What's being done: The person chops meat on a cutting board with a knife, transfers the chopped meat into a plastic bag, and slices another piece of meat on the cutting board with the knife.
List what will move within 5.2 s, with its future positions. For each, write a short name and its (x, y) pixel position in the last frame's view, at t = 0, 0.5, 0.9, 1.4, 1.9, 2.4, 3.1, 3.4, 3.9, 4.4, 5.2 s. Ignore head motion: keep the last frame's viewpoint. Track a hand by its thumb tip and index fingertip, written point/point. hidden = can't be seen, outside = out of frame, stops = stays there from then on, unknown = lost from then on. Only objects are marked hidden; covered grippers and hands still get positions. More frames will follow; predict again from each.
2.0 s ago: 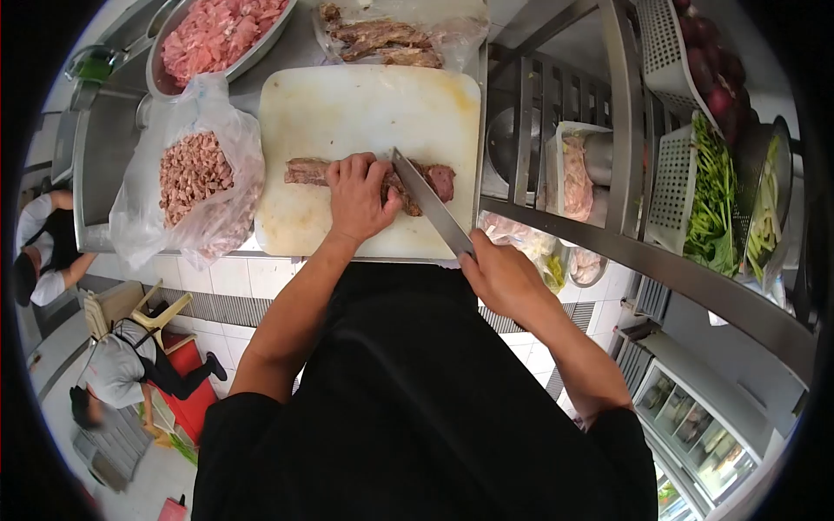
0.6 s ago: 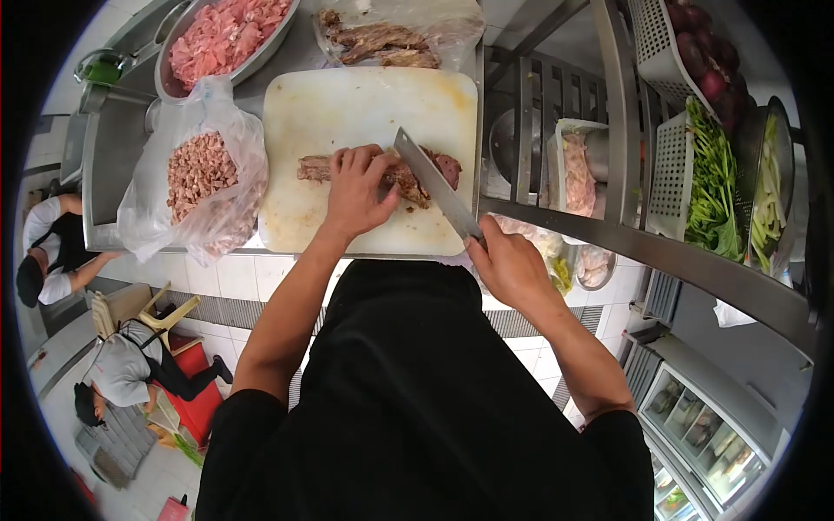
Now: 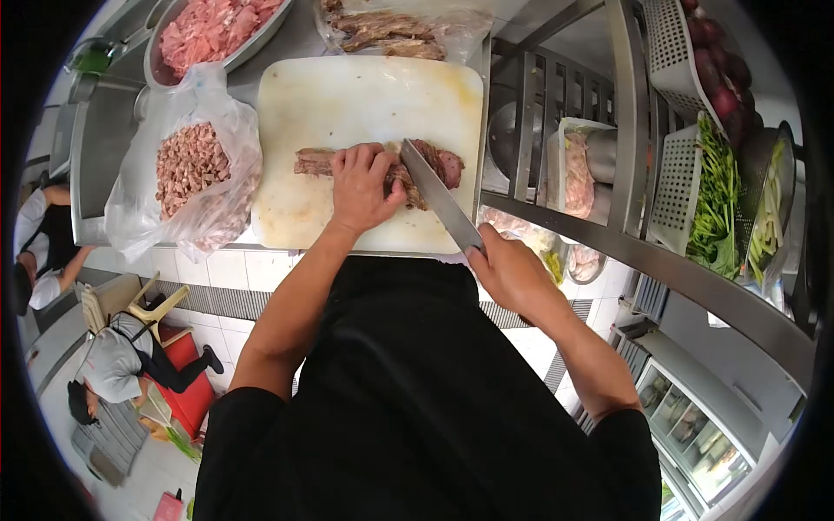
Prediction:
steel cleaver knife: (443, 201) (416, 183) (425, 179) (427, 185) (416, 180) (395, 168) (427, 179) (432, 190) (414, 185) (395, 170) (420, 192)
left hand: (395, 180)/(390, 154) (397, 180)/(391, 155) (390, 185)/(391, 157) (391, 185)/(391, 159) (393, 184)/(390, 159) (390, 181)/(383, 157) (363, 166)/(358, 139) (380, 184)/(379, 157) stops
right hand: (466, 239)/(474, 232) (440, 228)/(451, 223) (455, 223)/(467, 215) (456, 234)/(469, 229) (442, 225)/(452, 217) (432, 217)/(434, 211) (450, 228)/(463, 227) (462, 239)/(474, 236) (446, 231)/(458, 227) (423, 210)/(433, 197) (453, 240)/(464, 232)

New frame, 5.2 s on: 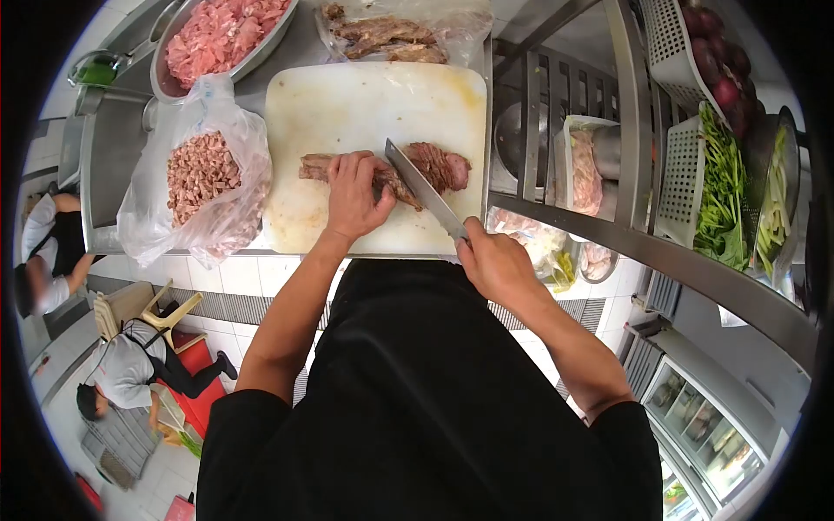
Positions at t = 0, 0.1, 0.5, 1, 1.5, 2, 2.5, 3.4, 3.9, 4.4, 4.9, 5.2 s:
steel cleaver knife: (427, 194) (430, 198) (388, 162) (411, 189) (403, 190) (426, 208) (416, 202) (417, 200) (403, 192) (409, 204) (437, 153) (457, 185)
left hand: (388, 185)/(382, 164) (387, 184)/(381, 162) (388, 184)/(380, 163) (390, 187)/(381, 166) (386, 189)/(379, 167) (386, 188)/(377, 167) (387, 188)/(375, 169) (378, 189)/(371, 167) (377, 190)/(371, 171) (367, 194)/(361, 167) (359, 186)/(355, 156) (372, 192)/(368, 158)
right hand: (461, 241)/(472, 232) (466, 245)/(478, 239) (422, 201)/(434, 194) (443, 231)/(453, 226) (435, 231)/(444, 227) (466, 254)/(476, 249) (456, 247)/(461, 242) (455, 244)/(468, 236) (441, 235)/(446, 228) (448, 242)/(453, 240) (455, 211)/(466, 203) (480, 235)/(489, 233)

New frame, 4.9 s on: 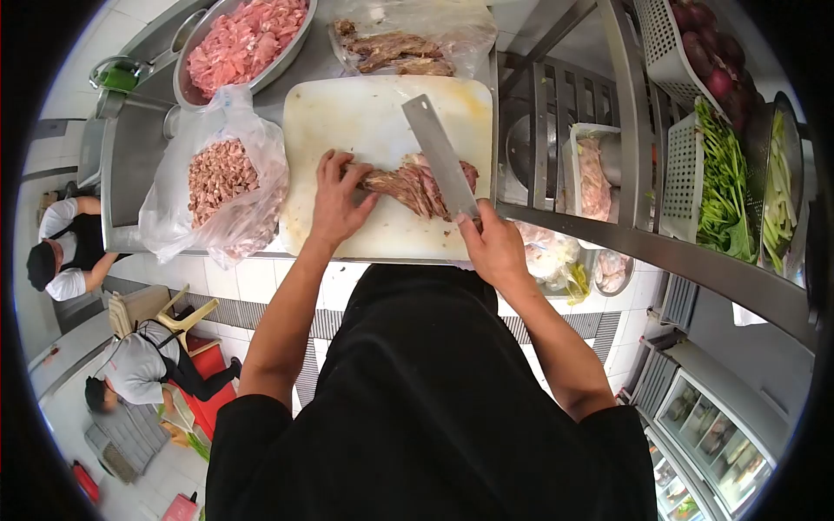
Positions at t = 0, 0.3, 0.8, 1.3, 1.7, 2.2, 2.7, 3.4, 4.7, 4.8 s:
steel cleaver knife: (443, 160) (462, 190) (470, 215) (445, 209) (435, 201) (428, 203) (424, 191) (393, 173) (379, 160) (391, 173)
left hand: (371, 193)/(367, 164) (383, 198)/(379, 166) (396, 192)/(387, 165) (402, 195)/(396, 176) (403, 193)/(397, 178) (405, 197)/(401, 182) (398, 194)/(395, 179) (398, 199)/(391, 188) (381, 193)/(376, 175) (381, 193)/(377, 174)
right hand: (461, 215)/(472, 208) (485, 238)/(495, 237) (501, 262)/(511, 258) (481, 253)/(494, 247) (467, 239)/(478, 235) (456, 244)/(466, 238) (461, 231)/(471, 227) (423, 210)/(432, 207) (410, 195)/(421, 191) (425, 211)/(437, 204)

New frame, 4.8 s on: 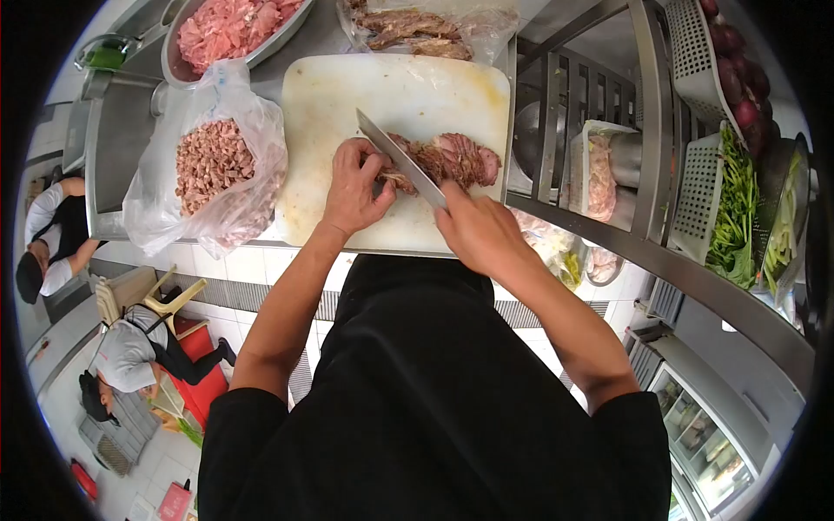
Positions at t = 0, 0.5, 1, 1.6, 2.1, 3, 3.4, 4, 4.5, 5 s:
steel cleaver knife: (405, 164) (425, 192) (397, 151) (407, 179) (409, 177) (395, 136) (405, 175) (361, 134) (447, 142) (502, 167)
long piece of cooked meat: (413, 162) (419, 165) (414, 164) (416, 165) (416, 164) (407, 163) (413, 164) (416, 158) (416, 162) (427, 172)
left hand: (390, 183)/(386, 162) (390, 182)/(386, 161) (383, 180)/(380, 155) (385, 178)/(379, 156) (384, 179)/(375, 155) (368, 171)/(362, 148) (373, 171)/(371, 149) (373, 171)/(368, 147) (361, 128)/(374, 106) (396, 159)/(404, 145)
right hand: (442, 207)/(453, 200) (458, 238)/(468, 234) (431, 197)/(445, 190) (443, 221)/(452, 216) (447, 219)/(459, 213) (427, 183)/(441, 181) (441, 218)/(452, 212) (393, 176)/(401, 170) (462, 199)/(473, 194) (500, 220)/(507, 214)

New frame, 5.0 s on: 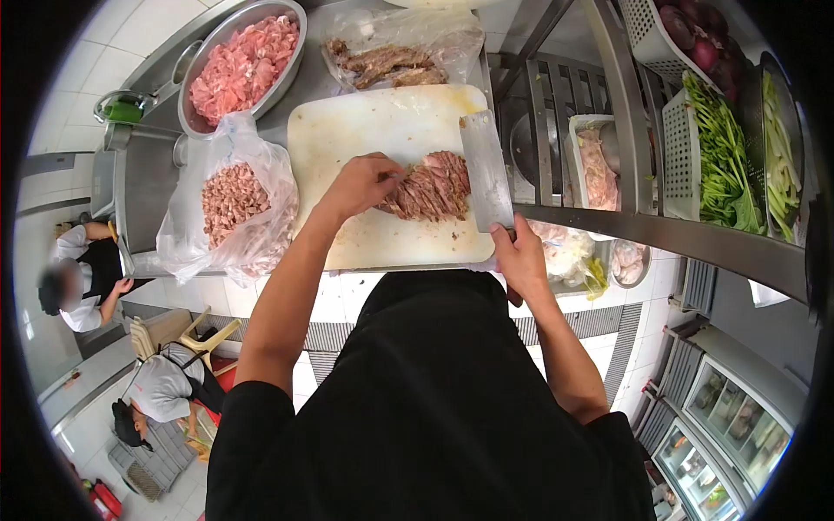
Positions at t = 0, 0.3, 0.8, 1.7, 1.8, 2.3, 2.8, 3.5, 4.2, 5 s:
steel cleaver knife: (487, 175) (479, 180) (438, 206) (423, 213) (396, 189) (411, 202) (400, 199) (391, 192) (386, 175) (392, 198)
left hand: (390, 182)/(396, 169) (367, 208)/(362, 172) (387, 210)/(382, 185) (390, 206)/(388, 190) (393, 207)/(392, 190) (390, 207)/(386, 187) (388, 205)/(381, 187) stops
right hand: (493, 224)/(502, 219) (495, 229)/(505, 228) (469, 249)/(483, 246) (459, 248)/(468, 241) (434, 225)/(440, 221) (448, 237)/(460, 230) (434, 237)/(446, 233) (429, 228)/(437, 221) (419, 213)/(430, 206) (434, 236)/(441, 232)

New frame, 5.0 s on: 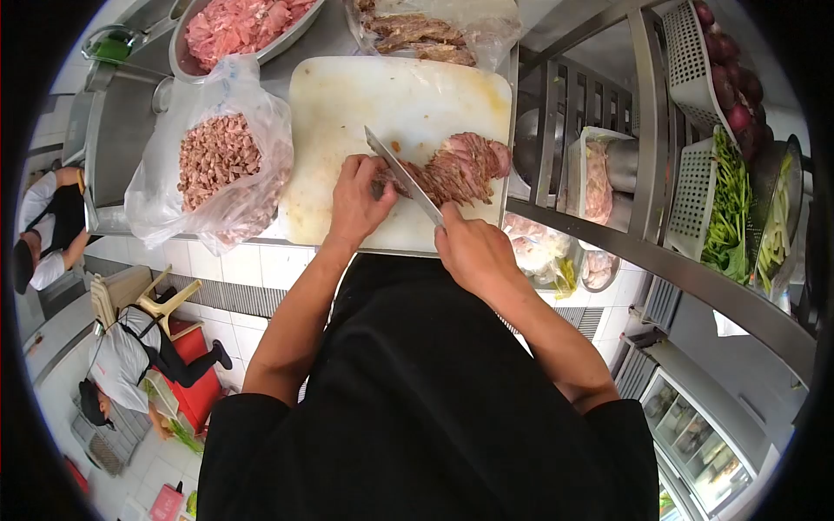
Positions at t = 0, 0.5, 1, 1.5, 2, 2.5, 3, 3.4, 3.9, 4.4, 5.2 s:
steel cleaver knife: (407, 180) (373, 142) (390, 156) (372, 134) (389, 157) (370, 131) (403, 177) (380, 154) (390, 156) (386, 168) (436, 116)
long piece of cooked meat: (440, 172) (444, 169) (444, 169) (444, 164) (444, 169) (449, 167) (448, 170) (444, 168) (445, 169) (445, 170) (413, 182)
left hand: (389, 183)/(383, 163) (388, 182)/(382, 162) (389, 183)/(383, 164) (384, 181)/(380, 164) (386, 177)/(381, 160) (385, 179)/(381, 164) (385, 177)/(379, 165) (381, 177)/(377, 165) (377, 177)/(375, 166) (377, 174)/(371, 167) (332, 206)/(334, 201)
right hand: (448, 227)/(455, 224) (401, 183)/(410, 175) (424, 199)/(430, 194) (402, 172)/(410, 166) (424, 201)/(433, 197) (398, 174)/(407, 169) (436, 221)/(448, 217) (408, 199)/(417, 195) (423, 200)/(434, 194) (417, 215)/(428, 212) (451, 168)/(449, 160)

